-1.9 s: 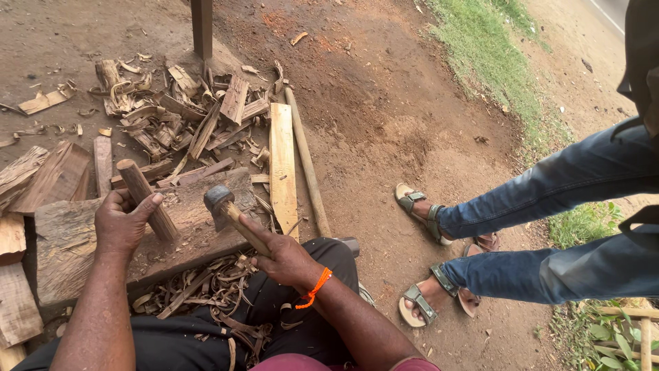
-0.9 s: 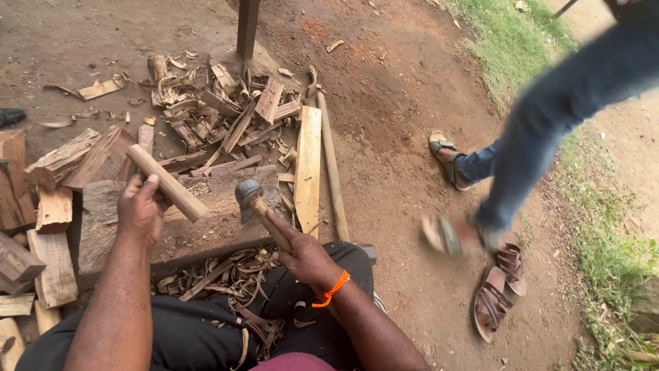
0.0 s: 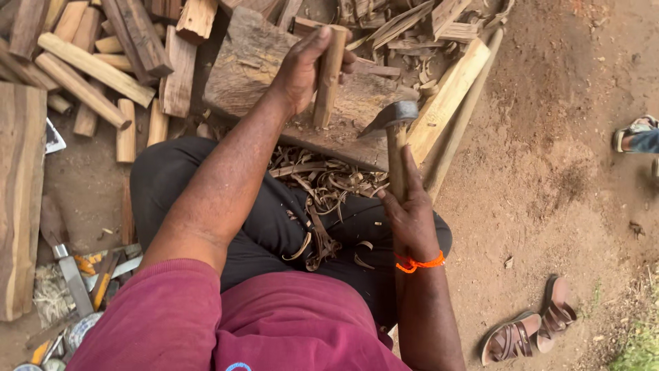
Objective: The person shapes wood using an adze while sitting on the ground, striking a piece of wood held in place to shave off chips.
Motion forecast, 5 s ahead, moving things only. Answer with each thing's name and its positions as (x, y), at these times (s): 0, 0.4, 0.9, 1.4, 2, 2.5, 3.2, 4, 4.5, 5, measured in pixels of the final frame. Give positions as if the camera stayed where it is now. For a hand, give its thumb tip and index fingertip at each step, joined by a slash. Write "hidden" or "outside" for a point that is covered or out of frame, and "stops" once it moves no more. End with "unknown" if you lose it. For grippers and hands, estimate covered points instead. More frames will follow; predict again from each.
adze with wooden handle: (397, 149) (395, 146) (392, 141) (386, 128) (357, 139) (401, 128) (417, 117) (416, 115) (404, 125) (401, 124)
short rounded wooden stick: (329, 77) (329, 87) (329, 88) (333, 95) (335, 94) (339, 92) (331, 94) (333, 97) (328, 94) (325, 93)
left hand: (326, 34)/(346, 37) (340, 43)/(346, 39) (338, 42)/(346, 61) (344, 53)/(349, 68) (340, 45)/(349, 62) (341, 39)/(352, 56) (337, 48)/(351, 57) (345, 48)/(352, 61) (329, 38)/(349, 56) (325, 32)/(342, 52)
right hand: (378, 191)/(406, 144) (376, 193)/(406, 143) (384, 194)/(404, 138) (380, 192)/(404, 128) (356, 193)/(368, 133) (384, 194)/(420, 132) (386, 189)/(407, 132) (388, 191)/(416, 130) (382, 197)/(402, 137) (378, 198)/(394, 137)

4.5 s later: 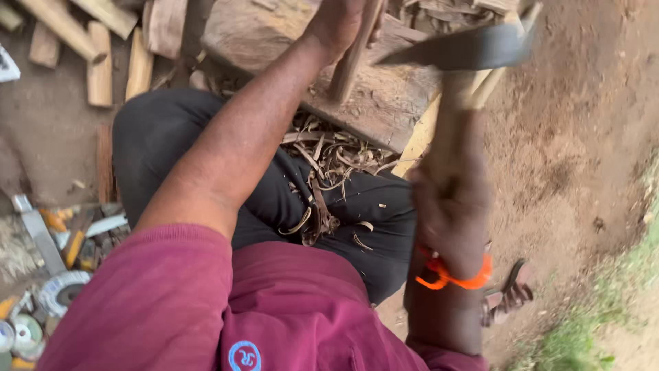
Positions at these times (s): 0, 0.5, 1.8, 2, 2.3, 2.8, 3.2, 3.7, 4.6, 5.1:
adze with wooden handle: (456, 106) (453, 104) (494, 110) (408, 105) (521, 92) (516, 88) (450, 91) (446, 88) (426, 100) (414, 109)
short rounded wooden stick: (354, 52) (352, 51) (366, 52) (369, 52) (367, 56) (362, 52) (374, 45) (367, 44) (358, 55) (360, 57)
left hand: outside/(384, 10) outside/(378, 3) (394, 4)/(387, 27) (401, 11)/(389, 32) (401, 10)/(391, 28) (394, 2)/(386, 25) outside/(392, 21) outside/(390, 18) outside/(389, 17) (393, 3)/(393, 17)
right hand: (412, 180)/(453, 120) (407, 181)/(444, 119) (429, 180)/(498, 122) (397, 168)/(428, 107) (438, 174)/(493, 109) (442, 169)/(513, 107) (423, 162)/(470, 94) (421, 164)/(457, 103) (403, 169)/(448, 96) (399, 178)/(432, 102)

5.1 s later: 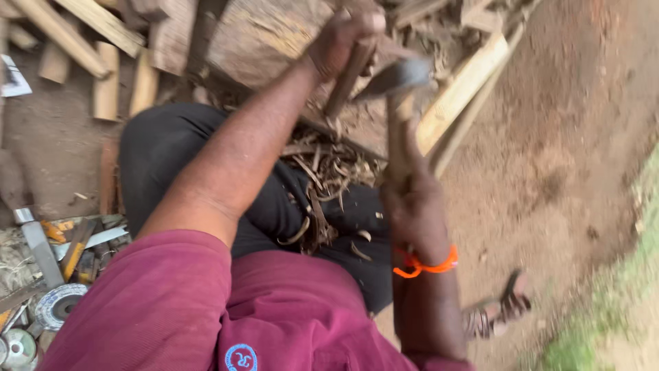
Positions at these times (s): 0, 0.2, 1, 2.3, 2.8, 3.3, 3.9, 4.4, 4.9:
adze with wooden handle: (402, 122) (440, 108) (414, 111) (385, 118) (377, 127) (374, 131) (414, 109) (412, 116) (419, 122)
short rounded wooden stick: (349, 74) (345, 75) (342, 66) (360, 65) (358, 72) (355, 74) stops
left hand: (377, 25)/(379, 37) (374, 24)/(371, 37) (362, 6)/(370, 19) (383, 31)/(377, 48) (389, 27)/(384, 44) (382, 22)/(378, 35) (382, 29)/(378, 44) (380, 24)/(379, 41) (378, 17)/(378, 38)
right hand: (390, 188)/(418, 115) (405, 179)/(447, 117) (396, 180)/(429, 120) (395, 178)/(421, 113) (388, 170)/(402, 114) (383, 184)/(390, 133) (399, 177)/(431, 111) (401, 182)/(429, 124) (395, 184)/(430, 128)

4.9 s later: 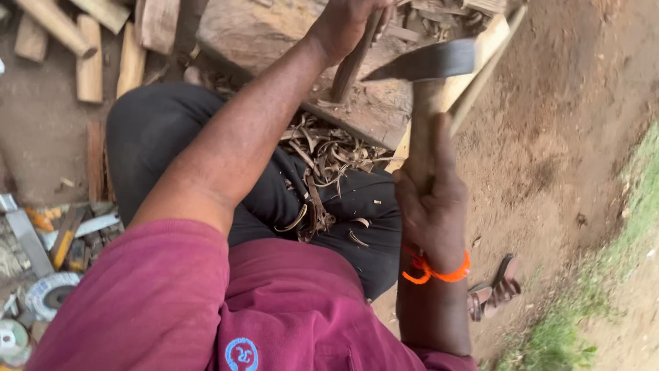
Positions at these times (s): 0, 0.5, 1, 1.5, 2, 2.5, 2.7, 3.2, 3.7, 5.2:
adze with wooden handle: (426, 111) (486, 108) (452, 106) (403, 122) (436, 101) (428, 97) (410, 105) (399, 120) (410, 119) (481, 107)
left hand: outside/(386, 20) (393, 12)/(391, 31) (391, 14)/(383, 37) (405, 20)/(388, 25) (388, 12)/(385, 34) (388, 5)/(388, 24) (389, 2)/(386, 23) outside/(389, 20) outside outside/(381, 25)
right hand: (398, 175)/(436, 118) (427, 175)/(490, 115) (412, 171)/(459, 115) (393, 180)/(419, 121) (406, 169)/(449, 107) (410, 169)/(460, 107) (391, 167)/(426, 102) (385, 168)/(418, 112) (390, 173)/(427, 109) (414, 180)/(483, 116)

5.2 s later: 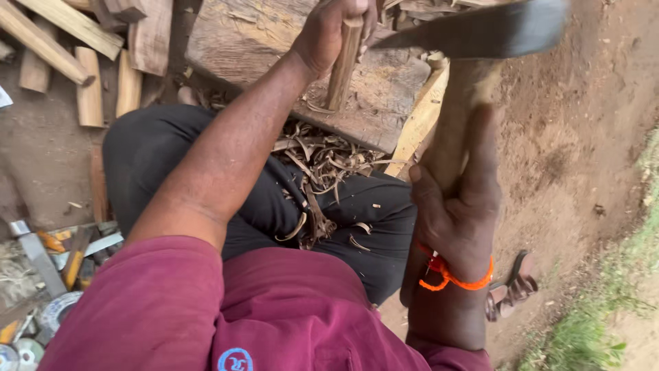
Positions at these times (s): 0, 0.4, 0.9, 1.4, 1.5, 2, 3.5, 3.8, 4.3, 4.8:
adze with wooden handle: (465, 103) (424, 99) (425, 96) (450, 93) (465, 93) (447, 113) (398, 117) (400, 135) (480, 110) (458, 109)
left hand: outside/(366, 30) outside/(363, 28) outside/(361, 26) outside/(366, 22) (358, 5)/(364, 26) (369, 13)/(372, 31) (359, 2)/(370, 33) (374, 10)/(375, 16) (371, 10)/(371, 37) outside/(362, 28)
right hand: (406, 181)/(469, 112) (402, 172)/(443, 107) (399, 180)/(426, 115) (410, 175)/(457, 110) (413, 170)/(470, 107) (409, 180)/(457, 122) (385, 177)/(408, 122) (386, 187)/(414, 135) (427, 185)/(480, 122) (408, 178)/(447, 113)

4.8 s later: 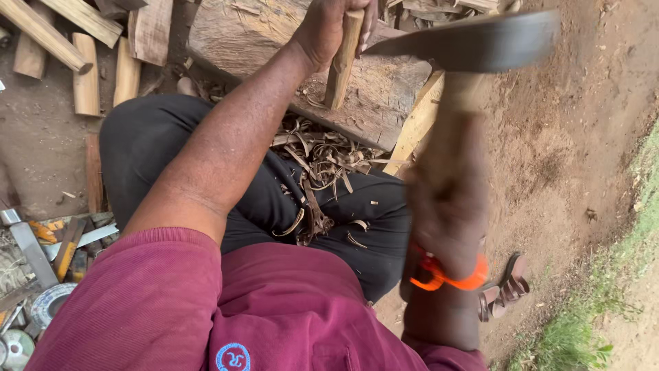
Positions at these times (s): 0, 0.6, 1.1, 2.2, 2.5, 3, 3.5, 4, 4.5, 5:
adze with wooden handle: (460, 111) (373, 118) (359, 123) (379, 123) (443, 100) (422, 105) (406, 111) (389, 114) (429, 109) (416, 108)
left hand: outside/(365, 29) outside/(361, 31) (358, 1)/(360, 27) (371, 8)/(373, 27) (369, 8)/(368, 29) (366, 6)/(367, 34) outside/(361, 26) outside/(363, 20) (381, 20)/(377, 27) (378, 9)/(377, 27)
right hand: (409, 178)/(449, 115) (378, 178)/(392, 115) (372, 179)/(385, 116) (389, 177)/(413, 107) (403, 173)/(446, 111) (395, 178)/(427, 116) (388, 178)/(420, 120) (383, 179)/(400, 119) (401, 180)/(440, 119) (393, 174)/(426, 117)

